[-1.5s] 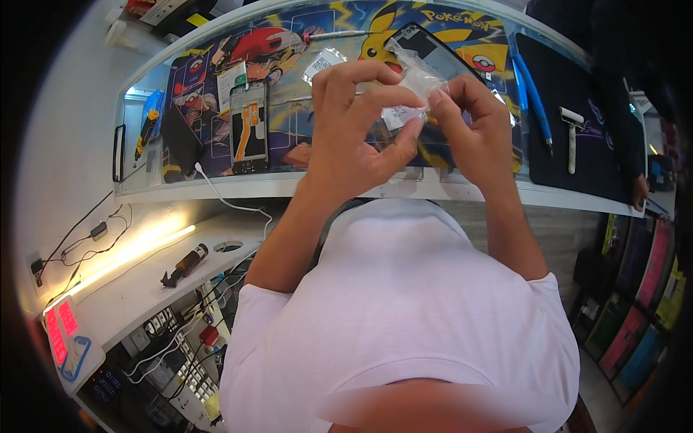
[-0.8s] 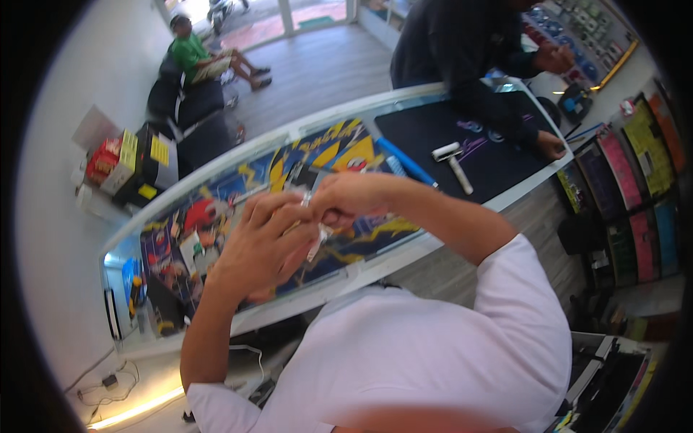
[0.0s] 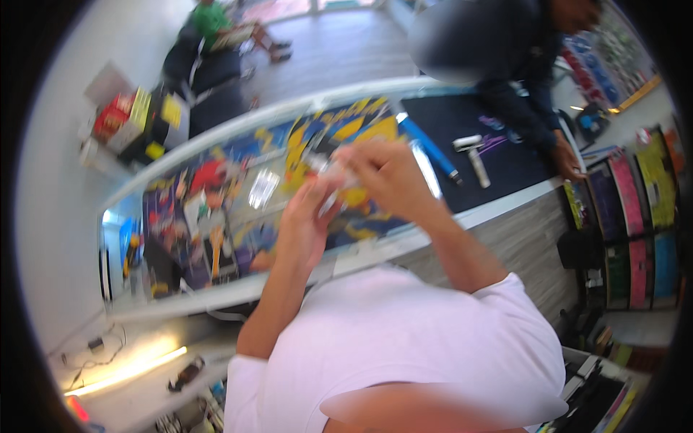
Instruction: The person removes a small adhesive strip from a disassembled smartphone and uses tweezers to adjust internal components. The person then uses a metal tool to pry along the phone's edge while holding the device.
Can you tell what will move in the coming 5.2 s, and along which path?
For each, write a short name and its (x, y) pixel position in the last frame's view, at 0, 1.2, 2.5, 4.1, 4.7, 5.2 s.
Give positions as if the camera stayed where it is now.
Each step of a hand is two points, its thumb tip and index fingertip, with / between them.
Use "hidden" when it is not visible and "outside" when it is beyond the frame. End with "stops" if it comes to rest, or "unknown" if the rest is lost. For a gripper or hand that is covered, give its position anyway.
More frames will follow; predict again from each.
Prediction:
small thin orange flex strip: hidden (304, 193) (266, 210) (304, 193) (302, 188) (301, 186)
crumpled clear plastic wrapper: (331, 173) (318, 165) (313, 160) stops
left hand: (316, 183)/(327, 175) (300, 200)/(298, 187) (271, 213)/(260, 205) (300, 202)/(295, 193) (298, 200)/(289, 185) (296, 198)/(289, 183)
right hand: (346, 160)/(344, 159) (335, 187)/(328, 174) (288, 194)/(283, 191) (314, 200)/(309, 190) (310, 196)/(305, 184) (309, 194)/(305, 183)

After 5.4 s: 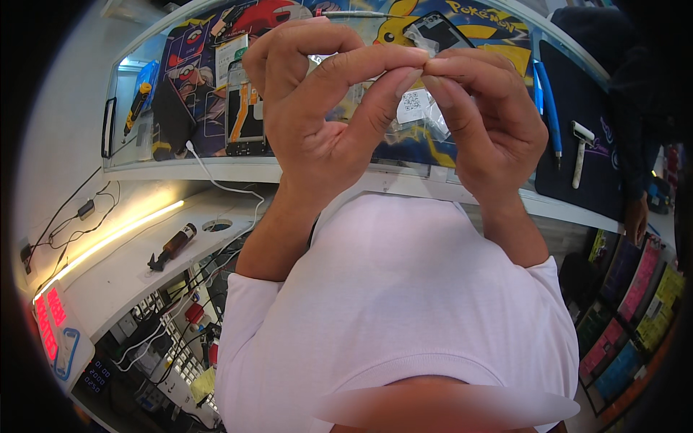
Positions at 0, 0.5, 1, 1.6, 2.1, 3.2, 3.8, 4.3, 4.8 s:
small thin orange flex strip: (422, 71) (423, 69) (419, 68) (424, 73) (414, 87) (404, 89) (399, 85) (400, 93) (401, 94)
left hand: (400, 82)/(403, 57) (402, 80)/(403, 57) (398, 80)/(401, 58) (364, 88)/(364, 81) (400, 84)/(398, 77) (398, 101)/(391, 86) (391, 102)/(383, 84) stops
right hand: (429, 88)/(436, 70) (436, 90)/(437, 67) (438, 93)/(431, 65) (454, 81)/(433, 68) (402, 109)/(402, 96) (411, 111)/(415, 93) (409, 106)/(409, 89) (410, 112)/(408, 94) (407, 112)/(402, 96)

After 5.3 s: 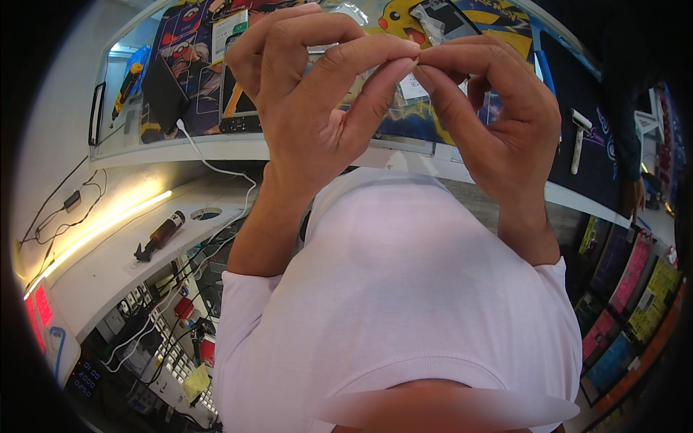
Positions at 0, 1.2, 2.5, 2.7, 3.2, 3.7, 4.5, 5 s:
disassembled phone frame with orange ribbon cable: (236, 95) (236, 95) (236, 95) (236, 95) (245, 82) (240, 81) (236, 72) (229, 70)
small thin orange flex strip: (417, 58) (458, 74) (493, 106) (438, 94) (317, 102) (277, 81) (301, 60) (321, 48)
left hand: (399, 68)/(400, 49) (431, 71)/(457, 57) (488, 110)/(475, 74) (306, 65)/(279, 44) (240, 71)/(230, 70) (233, 80)/(220, 67) (214, 76)/(225, 56) (209, 56)/(263, 31)
right hand: (428, 76)/(426, 61) (481, 84)/(455, 84) (491, 114)/(486, 101) (449, 98)/(450, 84) (311, 81)/(321, 62) (273, 91)/(280, 67) (310, 67)/(306, 57) (330, 44)/(326, 33)

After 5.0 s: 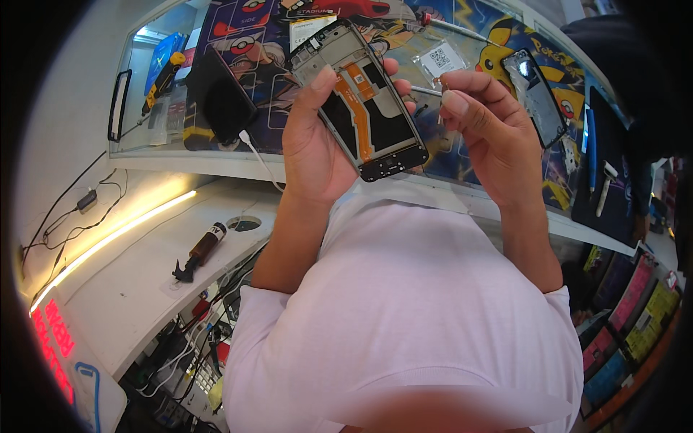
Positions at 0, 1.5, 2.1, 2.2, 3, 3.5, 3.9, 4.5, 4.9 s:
disassembled phone frame with orange ribbon cable: (358, 102) (365, 115) (371, 112) (372, 112) (374, 107) (378, 107) (382, 107) stops
small thin orange flex strip: (442, 95) (403, 72) (404, 71) (405, 69) (406, 68) (409, 67) (413, 69) stops
left hand: (314, 70)/(376, 54) (353, 69)/(389, 52) (346, 81)/(381, 76) (344, 77)/(381, 71) (341, 75)/(376, 67) (354, 68)/(388, 68) (353, 59)/(386, 57) (366, 61)/(392, 62) (376, 66)/(398, 68)
right hand: (458, 98)/(443, 78) (428, 92)/(426, 71) (424, 95)/(427, 72) (425, 93)/(428, 70) (426, 97)/(430, 70) (425, 97)/(432, 73) stops

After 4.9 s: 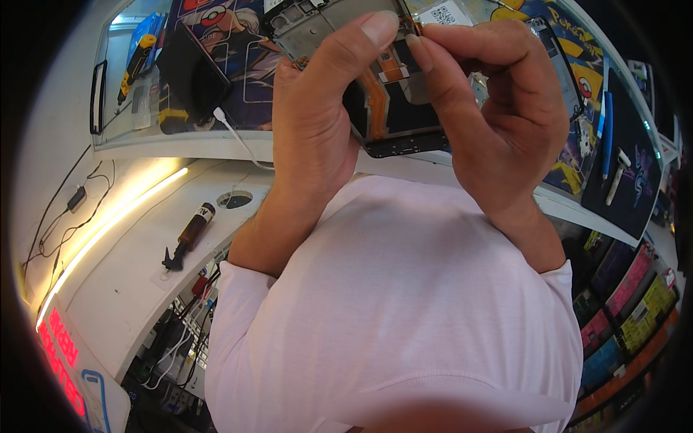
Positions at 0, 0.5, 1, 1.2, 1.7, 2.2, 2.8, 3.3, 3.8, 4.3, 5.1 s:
disassembled phone frame with orange ribbon cable: (371, 68) (374, 65) (374, 67) (373, 68) (376, 72) (383, 79) (378, 70) (378, 69) (376, 73) (374, 75) (373, 65)
small thin orange flex strip: (412, 27) (414, 24) (415, 26) (418, 28) (415, 36) (432, 37) (428, 30) (425, 33) (431, 41) (432, 41) (432, 35)
left hand: (359, 22)/(391, 25) (381, 41)/(390, 19) (382, 36)/(392, 24) (363, 29)/(391, 28) (370, 37)/(405, 39) (375, 36)/(409, 37) (357, 33)/(401, 34) (365, 36)/(392, 34) (388, 42)/(412, 38) (390, 42)/(417, 42) (384, 24)/(408, 30)
right hand: (426, 59)/(430, 34) (428, 58)/(435, 32) (430, 61)/(436, 35) (434, 61)/(438, 37) (439, 57)/(443, 30) (461, 49)/(461, 36) (455, 45)/(457, 28) (455, 52)/(459, 32) (462, 51)/(453, 42) (475, 56)/(450, 45) (475, 53)/(450, 35)

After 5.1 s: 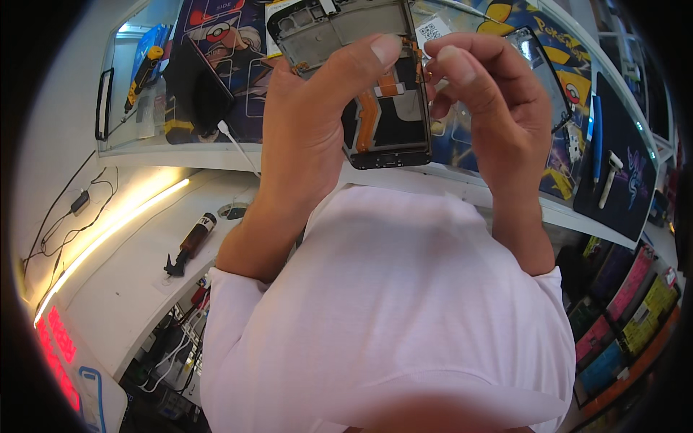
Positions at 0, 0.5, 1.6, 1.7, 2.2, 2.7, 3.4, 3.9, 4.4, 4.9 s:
disassembled phone frame with orange ribbon cable: (364, 78) (367, 68) (368, 78) (367, 77) (366, 76) (364, 77) (354, 82) (352, 95) (347, 92) (352, 96)
small thin orange flex strip: (416, 49) (415, 43) (418, 53) (418, 52) (415, 51) (413, 54) (413, 61) (400, 71) (400, 71) (406, 73)
left hand: (372, 41)/(395, 44) (389, 40)/(384, 19) (396, 57)/(396, 42) (395, 56)/(400, 42) (391, 58)/(391, 36) (395, 53)/(391, 34) (375, 59)/(366, 35) (378, 44)/(369, 14) (383, 50)/outside (391, 41)/outside
right hand: (454, 63)/(433, 47) (428, 69)/(435, 47) (454, 66)/(434, 53) (452, 67)/(434, 53) (437, 70)/(433, 57) (426, 70)/(428, 43) (436, 65)/(423, 50) (438, 68)/(411, 59) (434, 66)/(406, 59) (435, 63)/(411, 54)

